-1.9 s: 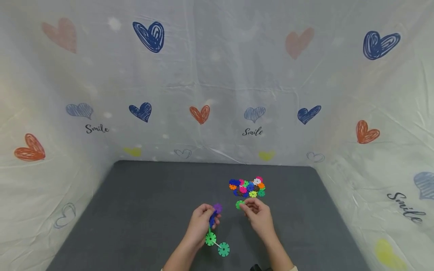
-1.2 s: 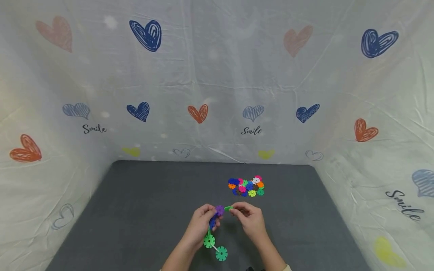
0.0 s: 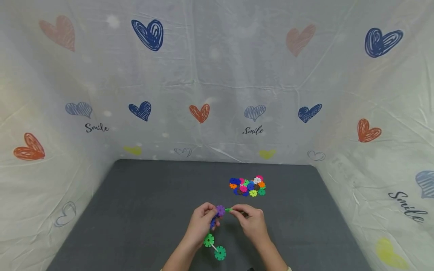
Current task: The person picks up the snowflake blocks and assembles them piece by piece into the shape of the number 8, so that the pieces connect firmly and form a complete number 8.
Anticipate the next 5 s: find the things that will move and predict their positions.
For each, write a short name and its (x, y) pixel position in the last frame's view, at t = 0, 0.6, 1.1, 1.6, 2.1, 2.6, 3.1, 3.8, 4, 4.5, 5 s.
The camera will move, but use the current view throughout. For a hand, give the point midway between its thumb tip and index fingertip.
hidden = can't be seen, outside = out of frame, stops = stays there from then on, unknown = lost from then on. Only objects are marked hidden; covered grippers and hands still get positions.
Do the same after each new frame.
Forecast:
multicolored snowflake block chain: (211, 229) (212, 230) (213, 231) (219, 230) (219, 227) (218, 225) (219, 225) (212, 225) stops
green snowflake block: (229, 210) (229, 211) (229, 212) (228, 209) (220, 202) (218, 200) (218, 200) (221, 204) stops
yellow snowflake block: (254, 193) (254, 193) (254, 193) (254, 193) (254, 193) (252, 193) (249, 196) (228, 200) stops
right hand: (229, 211) (230, 212) (229, 212) (228, 208) (250, 194) (250, 196) (248, 198) (227, 199) stops

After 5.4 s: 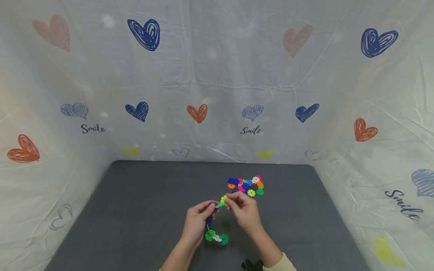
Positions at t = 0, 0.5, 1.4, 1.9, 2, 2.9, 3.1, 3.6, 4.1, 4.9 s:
multicolored snowflake block chain: (209, 224) (211, 225) (217, 231) (216, 224) (215, 226) (210, 231) (209, 232) (208, 233) (208, 234) (224, 245)
green snowflake block: (220, 205) (221, 206) (218, 208) (210, 204) (210, 204) (214, 209) hidden hidden hidden (221, 221)
yellow snowflake block: (224, 200) (226, 201) (222, 200) (212, 196) (211, 196) (219, 202) (219, 202) (219, 203) (221, 204) (224, 212)
yellow snowflake block: (251, 193) (251, 193) (251, 193) (251, 193) (251, 193) (237, 202) (231, 201) (228, 204) (229, 204) (230, 208)
left hand: (215, 203) (218, 202) (218, 201) (208, 198) (208, 199) (215, 201) (216, 202) (216, 202) (217, 203) (222, 212)
right hand: (224, 199) (225, 198) (229, 197) (250, 195) (250, 195) (235, 203) (231, 203) (226, 206) (227, 208) (228, 209)

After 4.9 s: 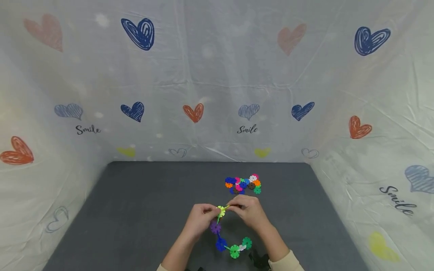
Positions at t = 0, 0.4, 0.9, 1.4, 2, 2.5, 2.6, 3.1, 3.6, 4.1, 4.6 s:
multicolored snowflake block chain: (221, 244) (223, 233) (223, 234) (221, 235) (213, 236) (217, 237) (216, 238) (213, 240) (225, 232) (216, 230) (214, 223)
green snowflake block: (218, 220) (212, 213) (213, 213) (212, 214) (211, 214) (212, 214) (212, 215) (217, 219) (222, 224) (212, 222) (209, 217)
yellow snowflake block: (221, 212) (212, 205) (214, 205) (213, 205) (214, 206) (215, 206) (215, 206) (214, 209) (219, 216) (208, 214) (204, 209)
yellow snowflake block: (227, 207) (216, 199) (218, 199) (218, 200) (221, 201) (220, 200) (220, 201) (219, 204) (221, 208) (209, 206) (204, 201)
teal snowflake block: (257, 190) (257, 190) (257, 190) (239, 193) (228, 198) (226, 196) (226, 197) (223, 200) (223, 201) (211, 198) (204, 194)
left hand: (219, 211) (212, 205) (213, 205) (213, 205) (213, 204) (215, 204) (215, 203) (213, 205) (219, 202) (209, 200) (202, 197)
right hand: (225, 208) (254, 189) (257, 193) (238, 192) (227, 195) (226, 193) (226, 195) (222, 199) (221, 199) (242, 186) (250, 192)

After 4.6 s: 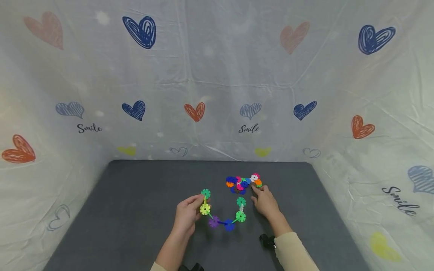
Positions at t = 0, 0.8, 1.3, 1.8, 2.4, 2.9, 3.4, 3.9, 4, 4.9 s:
multicolored snowflake block chain: (215, 222) (207, 228) (206, 231) (203, 233) (205, 234) (204, 235) (206, 236) (205, 236) (205, 235) (222, 221)
green snowflake block: (210, 216) (205, 221) (205, 222) (204, 224) (205, 225) (204, 226) (205, 227) (205, 227) (206, 226) (217, 215)
yellow snowflake block: (205, 209) (205, 213) (206, 213) (206, 215) (206, 216) (206, 217) (206, 218) (207, 217) (208, 217) (210, 211)
yellow snowflake block: (205, 200) (207, 205) (209, 206) (209, 208) (210, 209) (209, 210) (209, 210) (211, 210) (210, 209) (207, 203)
teal snowflake block: (205, 193) (211, 198) (214, 199) (215, 202) (215, 203) (215, 204) (214, 203) (216, 204) (216, 204) (207, 196)
brown snowflake block: (253, 189) (249, 200) (223, 199) (223, 200) (222, 201) (221, 202) (222, 201) (223, 202) (223, 203) (210, 189)
left hand: (203, 196) (207, 198) (210, 199) (212, 201) (213, 202) (212, 203) (213, 202) (213, 202) (213, 203) (207, 196)
right hand: (251, 192) (247, 201) (224, 201) (221, 202) (222, 204) (223, 204) (220, 203) (221, 205) (221, 205) (255, 187)

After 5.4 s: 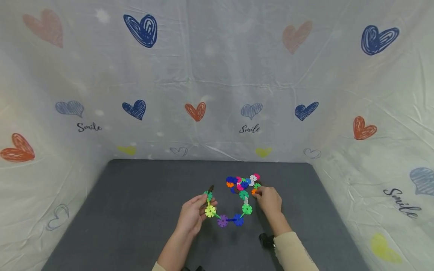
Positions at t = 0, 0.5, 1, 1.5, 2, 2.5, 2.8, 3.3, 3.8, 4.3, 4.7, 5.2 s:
multicolored snowflake block chain: (223, 221) (223, 222) (223, 226) (216, 234) (212, 228) (214, 223) (215, 226) (214, 230) (222, 240) (223, 241) (226, 228) (226, 224)
green snowflake block: (218, 216) (218, 217) (218, 220) (213, 226) hidden hidden hidden hidden (218, 235) (219, 235) (219, 224) (220, 221)
yellow snowflake block: (211, 211) (211, 212) (211, 214) (209, 218) (210, 216) (211, 216) (212, 216) (214, 216) (215, 227) (212, 229) (211, 220) (211, 218)
yellow snowflake block: (208, 203) (209, 203) (211, 205) (210, 210) hidden hidden hidden hidden hidden (212, 220) (208, 213) (208, 212)
teal snowflake block: (208, 196) (209, 196) (211, 198) (213, 202) (215, 199) (220, 199) (219, 200) (219, 201) (216, 207) (214, 213) (205, 207) (205, 205)
brown snowflake block: (211, 189) (212, 189) (215, 192) (219, 197) (221, 199) (225, 200) (224, 201) (225, 200) (220, 204) (216, 207) (206, 199) (205, 196)
orange snowflake block: (255, 193) (256, 195) (258, 197) (245, 192) (230, 196) (233, 197) (231, 199) (231, 197) (228, 202) (220, 199) (207, 192) (206, 189)
left hand: (208, 195) (208, 194) (211, 197) (214, 201) (215, 201) (219, 201) (219, 202) (218, 203) (224, 202) (217, 200) (204, 193) (202, 191)
right hand: (253, 194) (253, 195) (256, 199) (242, 190) (230, 194) (233, 197) (230, 198) (230, 195) (229, 197) (234, 190) (258, 185) (258, 188)

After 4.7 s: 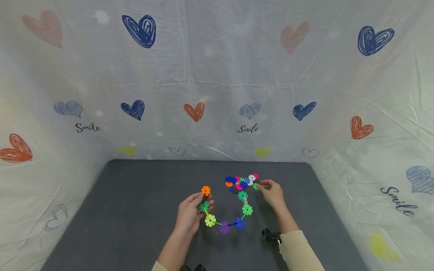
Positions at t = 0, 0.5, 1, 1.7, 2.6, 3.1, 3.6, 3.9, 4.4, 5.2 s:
multicolored snowflake block chain: (224, 227) (225, 224) (225, 223) (223, 226) (221, 226) (219, 231) (214, 236) (216, 239) (210, 246) (216, 245)
green snowflake block: (218, 224) (218, 221) (218, 220) (217, 222) (215, 223) (213, 228) (209, 230) (212, 233) (208, 238) (212, 237)
yellow snowflake block: (210, 220) (210, 218) (210, 217) (208, 219) (207, 219) (205, 222) (204, 223) (206, 226) (202, 229) (206, 228)
orange snowflake block: (205, 191) (205, 189) (203, 188) (204, 189) (203, 190) (205, 192) (213, 194) (215, 195) (216, 199) (218, 198)
green snowflake block: (256, 186) (256, 186) (257, 186) (251, 198) (263, 243) (255, 219) (228, 190) (225, 193) stops
left hand: (203, 193) (201, 191) (200, 190) (201, 191) (201, 191) (202, 193) (208, 194) (211, 196) (213, 199) (216, 199)
right hand: (257, 184) (257, 188) (257, 190) (249, 194) (258, 240) (252, 222) (226, 194) (223, 196) stops

